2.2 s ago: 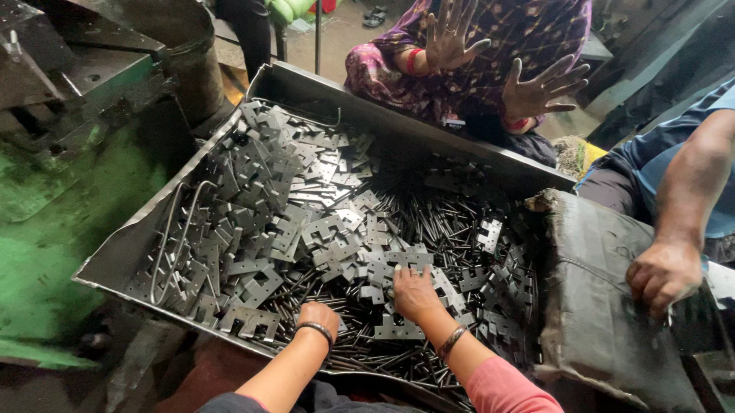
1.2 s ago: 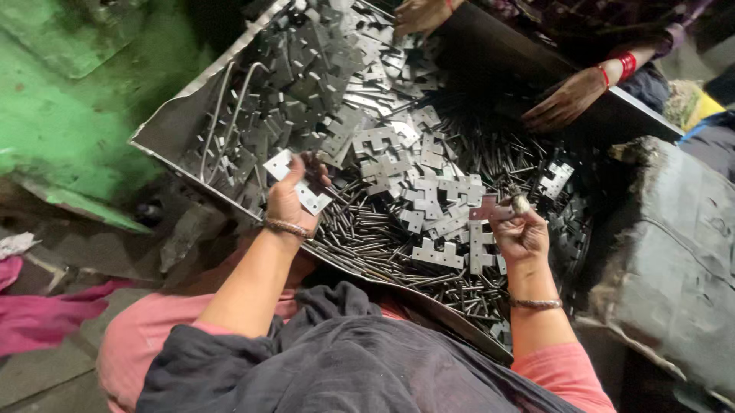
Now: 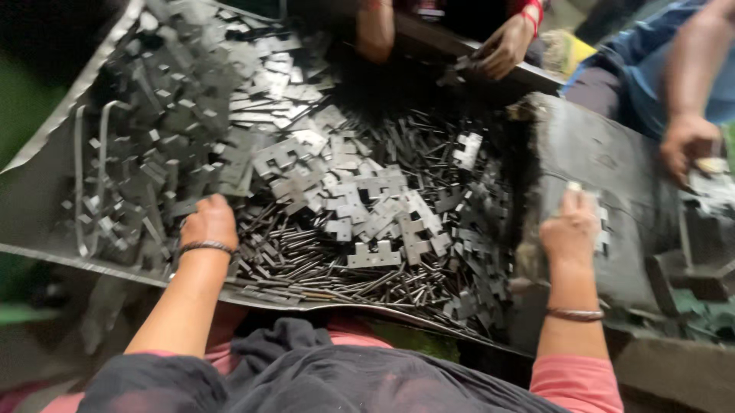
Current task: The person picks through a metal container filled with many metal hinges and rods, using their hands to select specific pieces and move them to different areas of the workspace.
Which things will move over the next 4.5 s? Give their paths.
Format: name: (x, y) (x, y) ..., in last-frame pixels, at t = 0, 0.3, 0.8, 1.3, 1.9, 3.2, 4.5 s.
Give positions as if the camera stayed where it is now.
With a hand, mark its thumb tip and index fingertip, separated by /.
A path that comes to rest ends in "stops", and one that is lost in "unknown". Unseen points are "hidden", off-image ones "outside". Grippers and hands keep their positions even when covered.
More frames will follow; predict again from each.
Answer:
notched steel hinge leaf: (601, 229) (584, 205) (584, 205) (584, 205) hidden hidden hidden
notched steel hinge leaf: hidden (270, 215) (238, 169) (240, 210) (298, 238) hidden hidden
notched steel hinge leaf: hidden (338, 203) (342, 185) (398, 187) (300, 241) (590, 196) hidden
left hand: (221, 214)/(215, 205) (258, 231)/(250, 217) (264, 179)/(267, 166) (234, 221)/(239, 212) (268, 215)/(305, 216) (268, 226)/(280, 214) (332, 206)/(331, 214)
right hand: (557, 214)/(567, 189) (338, 220)/(346, 187) (341, 199)/(354, 162) (400, 187)/(395, 173) (315, 254)/(299, 223) (452, 197)/(459, 183) (327, 239)/(312, 199)

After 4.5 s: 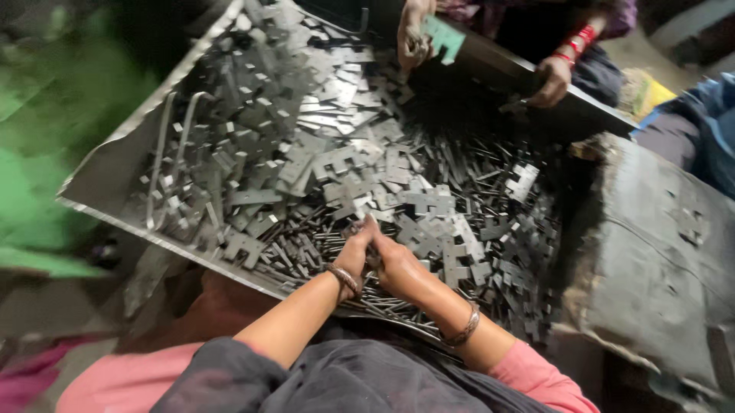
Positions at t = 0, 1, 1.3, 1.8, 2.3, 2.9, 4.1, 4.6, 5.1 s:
notched steel hinge leaf: (369, 235) (639, 265) (639, 265) (639, 265) hidden hidden hidden hidden hidden
notched steel hinge leaf: hidden (291, 188) (325, 222) (323, 233) (301, 224) hidden hidden hidden hidden
notched steel hinge leaf: hidden (402, 225) (405, 232) (486, 234) (400, 218) (622, 210) (630, 247) stops
notched steel hinge leaf: hidden hidden hidden hidden hidden hidden (421, 214) (463, 218) (362, 247)
left hand: (377, 222)/(372, 228) (286, 186)/(293, 181) (325, 223)/(320, 216) (315, 229)/(312, 227) (310, 199)/(312, 187) (311, 188)/(290, 164) (335, 241)/(342, 233) (338, 243)/(338, 238) (343, 218)/(368, 218)
right hand: (370, 252)/(362, 212) (406, 240)/(402, 215) (420, 237)/(420, 230) (487, 226)/(485, 220) (405, 222)/(401, 199) (611, 236)/(628, 214) (434, 213)/(430, 205) (469, 215)/(469, 204) (371, 265)/(369, 229)

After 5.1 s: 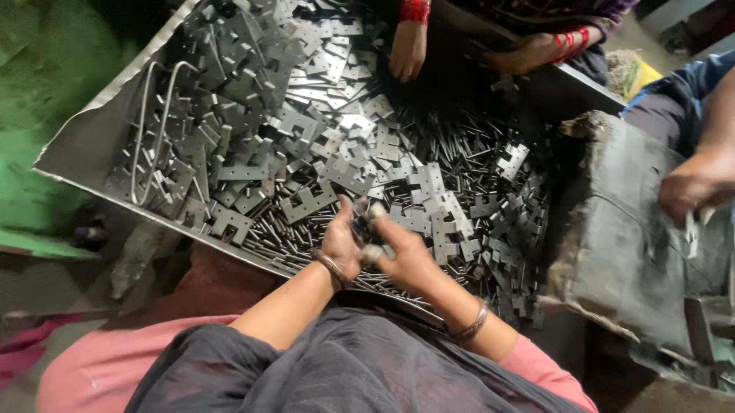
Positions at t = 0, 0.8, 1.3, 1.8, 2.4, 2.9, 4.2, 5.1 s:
notched steel hinge leaf: (367, 227) (639, 243) (639, 243) (639, 243) (639, 243) hidden hidden hidden
notched steel hinge leaf: hidden hidden (321, 205) (318, 194) (314, 201) (372, 215) hidden hidden
notched steel hinge leaf: hidden hidden (422, 234) (410, 206) (455, 218) (377, 223) (632, 247) (632, 247)
notched steel hinge leaf: hidden hidden hidden hidden hidden hidden (459, 236) (442, 236)
left hand: (344, 199)/(369, 200) (318, 208)/(319, 198) (308, 230)/(310, 206) (302, 210)/(307, 196) (332, 232)/(328, 219) (379, 203)/(398, 209) (337, 183)/(342, 147) (378, 226)/(382, 223)
right hand: (371, 247)/(371, 211) (529, 209)/(535, 200) (435, 238)/(433, 226) (416, 206)/(411, 185) (457, 205)/(456, 199) (377, 234)/(371, 198) (461, 251)/(452, 223) (456, 242)/(460, 236)

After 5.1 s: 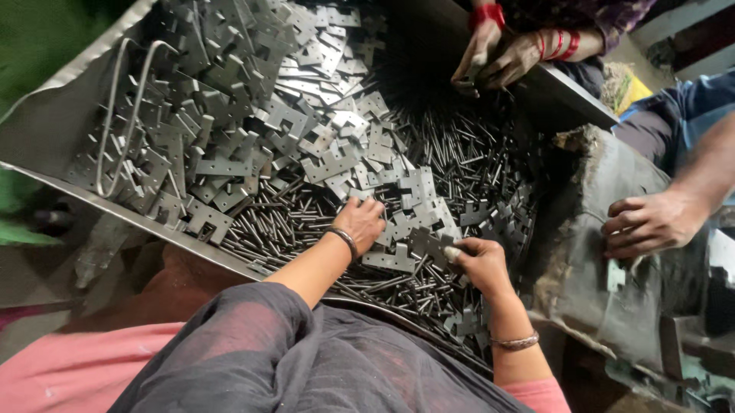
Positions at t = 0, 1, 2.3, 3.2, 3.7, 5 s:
notched steel hinge leaf: (434, 244) (372, 231) (635, 279) hidden hidden hidden
notched steel hinge leaf: hidden hidden hidden (300, 185) (284, 163) hidden
notched steel hinge leaf: hidden hidden hidden (427, 247) (474, 209) (669, 288)
left hand: (372, 231)/(376, 228) (352, 216)/(369, 208) (251, 132)/(245, 133) (302, 195)/(290, 178) (285, 166)/(286, 160) (281, 169)/(265, 157)
right hand: (449, 252)/(453, 246) (380, 227)/(383, 196) (434, 241)/(440, 205) (429, 251)/(418, 239) (475, 207)/(480, 188) (650, 309)/(667, 294)

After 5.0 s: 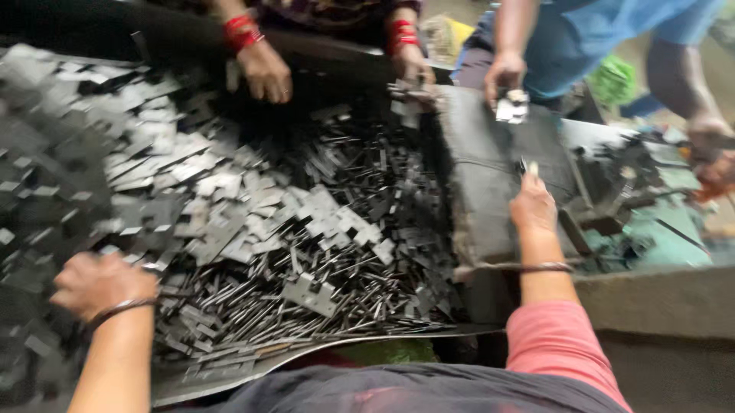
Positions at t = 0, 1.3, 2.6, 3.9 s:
notched steel hinge leaf: (526, 170) (502, 194) hidden hidden
notched steel hinge leaf: hidden (345, 220) (485, 183) (485, 183)
left hand: (142, 263)/(115, 262) (174, 288)/(179, 280) (212, 252)/(211, 245) (211, 257)/(218, 253)
right hand: (526, 193)/(532, 173) (366, 206)/(360, 185) (406, 191)/(401, 176) (319, 254)/(306, 228)

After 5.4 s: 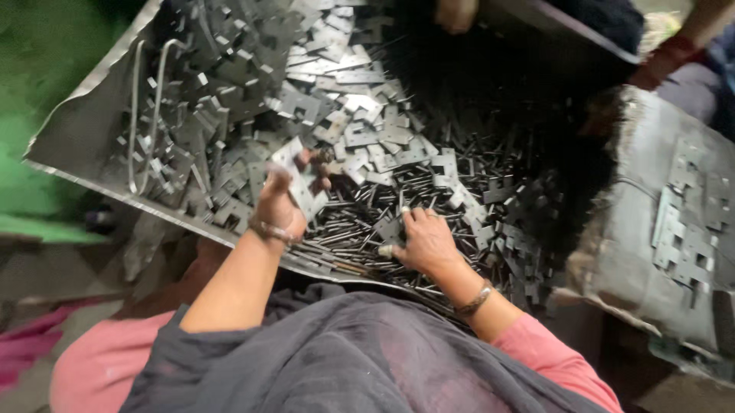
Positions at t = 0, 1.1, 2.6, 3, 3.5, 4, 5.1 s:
notched steel hinge leaf: (299, 178) (338, 218) hidden hidden hidden hidden hidden
notched steel hinge leaf: (390, 233) (401, 196) hidden hidden hidden hidden hidden
notched steel hinge leaf: hidden hidden hidden (489, 198) (434, 218) (444, 228) (510, 201)
notched steel hinge leaf: hidden hidden hidden hidden (315, 175) (341, 207) (349, 204)
left hand: (315, 179)/(327, 168) (340, 199)/(350, 189) (291, 218)/(281, 203) (276, 205)/(277, 195) (314, 170)/(319, 166) (336, 199)/(335, 193) (329, 205)/(334, 200)
right hand: (385, 247)/(405, 214) (408, 218)/(407, 190) (467, 218)/(482, 193) (492, 205)/(493, 188) (431, 233)/(428, 199) (449, 230)/(450, 207) (521, 182)/(515, 180)

